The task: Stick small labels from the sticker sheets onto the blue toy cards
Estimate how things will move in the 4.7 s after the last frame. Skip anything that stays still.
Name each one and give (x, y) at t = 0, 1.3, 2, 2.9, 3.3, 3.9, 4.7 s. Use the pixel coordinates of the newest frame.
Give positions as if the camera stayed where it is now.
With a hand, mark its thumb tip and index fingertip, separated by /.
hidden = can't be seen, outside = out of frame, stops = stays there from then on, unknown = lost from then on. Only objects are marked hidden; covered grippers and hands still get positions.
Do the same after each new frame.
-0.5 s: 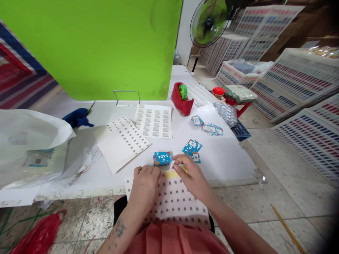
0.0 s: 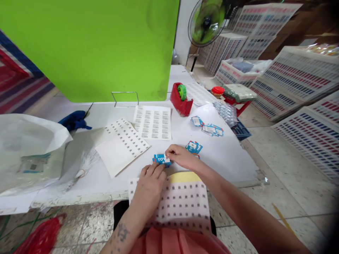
blue TOYS card: (162, 159) (161, 160) (180, 153) (191, 157) stops
small white label: (167, 158) (166, 159) (183, 153) (193, 158) (193, 158) (193, 158) hidden
left hand: (161, 178)/(166, 176) (162, 179)/(167, 176) (162, 178)/(166, 176) (156, 178)/(158, 183) (156, 177)/(158, 183) (154, 177)/(158, 182) (158, 181)/(161, 183)
right hand: (167, 155)/(167, 158) (167, 157)/(167, 157) (181, 151)/(181, 146) (174, 177)/(166, 172) (174, 185)/(165, 173) (170, 180)/(169, 183) (165, 167)/(153, 144)

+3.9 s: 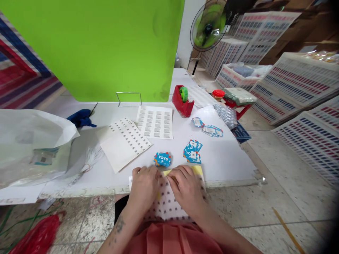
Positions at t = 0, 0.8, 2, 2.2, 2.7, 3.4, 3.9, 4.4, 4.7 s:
blue TOYS card: (163, 158) (162, 158) (161, 158) (161, 158) (161, 158) (161, 157) (168, 154) (192, 154) (192, 153)
small white label: (166, 175) hidden (166, 156) (166, 156) (166, 157) (166, 156) (170, 153) (185, 153) (194, 153)
left hand: (156, 172)/(159, 177) (160, 177)/(162, 179) (162, 174)/(165, 173) (161, 174)/(165, 173) (161, 175)/(166, 172) (163, 175)/(166, 175) (161, 179)/(166, 179) (162, 176)/(166, 179) (160, 173)/(162, 175)
right hand: (171, 175)/(170, 178) (167, 164)/(156, 142) (167, 154)/(167, 154) (167, 154)/(167, 155) (167, 154)/(167, 154) (167, 153)/(167, 153) (170, 152)/(172, 146) (190, 153)/(186, 150) (175, 173)/(169, 170)

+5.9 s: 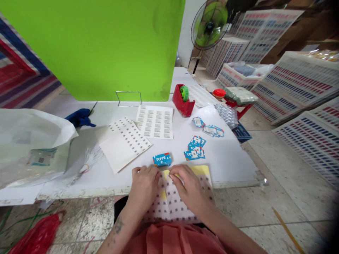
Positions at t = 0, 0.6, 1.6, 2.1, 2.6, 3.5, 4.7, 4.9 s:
sticker sheet with yellow backing: (172, 195) (174, 197) (174, 197) (175, 200) (174, 198) (181, 193) (182, 198) (182, 197)
blue TOYS card: (161, 159) (161, 158) (161, 159) (164, 155) (182, 152) (188, 152) hidden hidden
small white label: (169, 174) (165, 157) (165, 158) (167, 155) (185, 152) (191, 152) hidden hidden
left hand: (157, 172)/(159, 177) (162, 176)/(166, 175) (164, 174)/(167, 172) (162, 182)/(168, 183) (161, 179)/(164, 183) (161, 173)/(162, 179) (163, 177)/(167, 177) (164, 176)/(167, 176)
right hand: (174, 174)/(171, 175) (165, 154)/(165, 156) (165, 155)/(164, 157) (166, 155)/(168, 153) (185, 150)/(183, 149) (177, 175)/(168, 168) (168, 155)/(167, 154) (167, 155)/(167, 155)

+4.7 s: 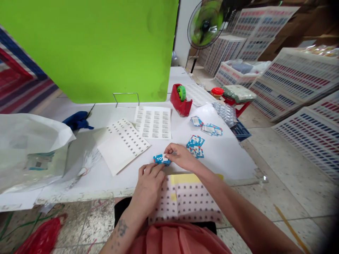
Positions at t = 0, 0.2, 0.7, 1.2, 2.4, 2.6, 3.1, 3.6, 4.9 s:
blue TOYS card: (162, 159) (161, 159) (162, 158) (162, 158) (161, 158) (162, 159) (161, 158) (164, 156) (186, 149)
small white label: (165, 157) (165, 157) (165, 158) (165, 157) (164, 156) (165, 159) (165, 156) (166, 154) (188, 149)
right hand: (167, 155)/(166, 155) (166, 156)/(166, 156) (166, 156)/(165, 156) (167, 156)/(165, 155) (167, 157)/(163, 153) (165, 156)/(164, 156) (164, 159)/(162, 153) (166, 156)/(165, 152) (176, 170)/(169, 165)

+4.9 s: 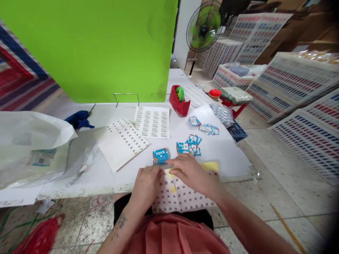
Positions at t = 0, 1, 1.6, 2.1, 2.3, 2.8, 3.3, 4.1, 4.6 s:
sticker sheet with yellow backing: (182, 189) (184, 193) (185, 194) (185, 192) (185, 192) (185, 192) (186, 195) (187, 192) (189, 188)
blue TOYS card: (160, 154) (160, 154) (160, 154) (161, 153) (161, 153) (160, 154) (160, 152) (184, 147) (184, 146)
small white label: hidden (163, 173) (166, 152) (165, 152) (164, 152) (164, 152) (164, 151) (186, 146) (187, 146)
left hand: (159, 172)/(161, 176) (157, 170)/(159, 178) (162, 175)/(167, 171) (162, 171)/(166, 169) (162, 171)/(166, 169) (164, 170)/(166, 168) (161, 177)/(165, 175) stops
right hand: (174, 166)/(168, 162) (169, 175)/(166, 176) (167, 149)/(167, 150) (165, 149)/(164, 151) (165, 150)/(164, 152) (165, 150)/(164, 151) (164, 150)/(164, 150) (188, 148)/(185, 145) (179, 166)/(173, 165)

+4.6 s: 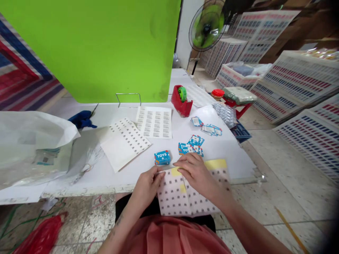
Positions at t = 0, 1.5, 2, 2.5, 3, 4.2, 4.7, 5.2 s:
sticker sheet with yellow backing: (191, 189) (192, 191) (190, 193) (189, 192) (189, 192) (189, 195) stops
blue TOYS card: (162, 155) (162, 155) (162, 155) (162, 156) (162, 156) (162, 154) (163, 152) (186, 147)
small white label: hidden (166, 170) (169, 154) (165, 155) (165, 155) (165, 154) (167, 152) (189, 147)
left hand: (163, 172)/(165, 176) (164, 172)/(167, 166) (164, 175)/(168, 173) (164, 174)/(167, 171) (164, 173)/(167, 171) (161, 178)/(165, 176) stops
right hand: (180, 167)/(174, 166) (172, 170)/(170, 173) (169, 151)/(169, 152) (166, 152)/(165, 154) (166, 152)/(165, 154) (165, 152)/(164, 151) (166, 151)/(167, 151) (188, 144)/(187, 145)

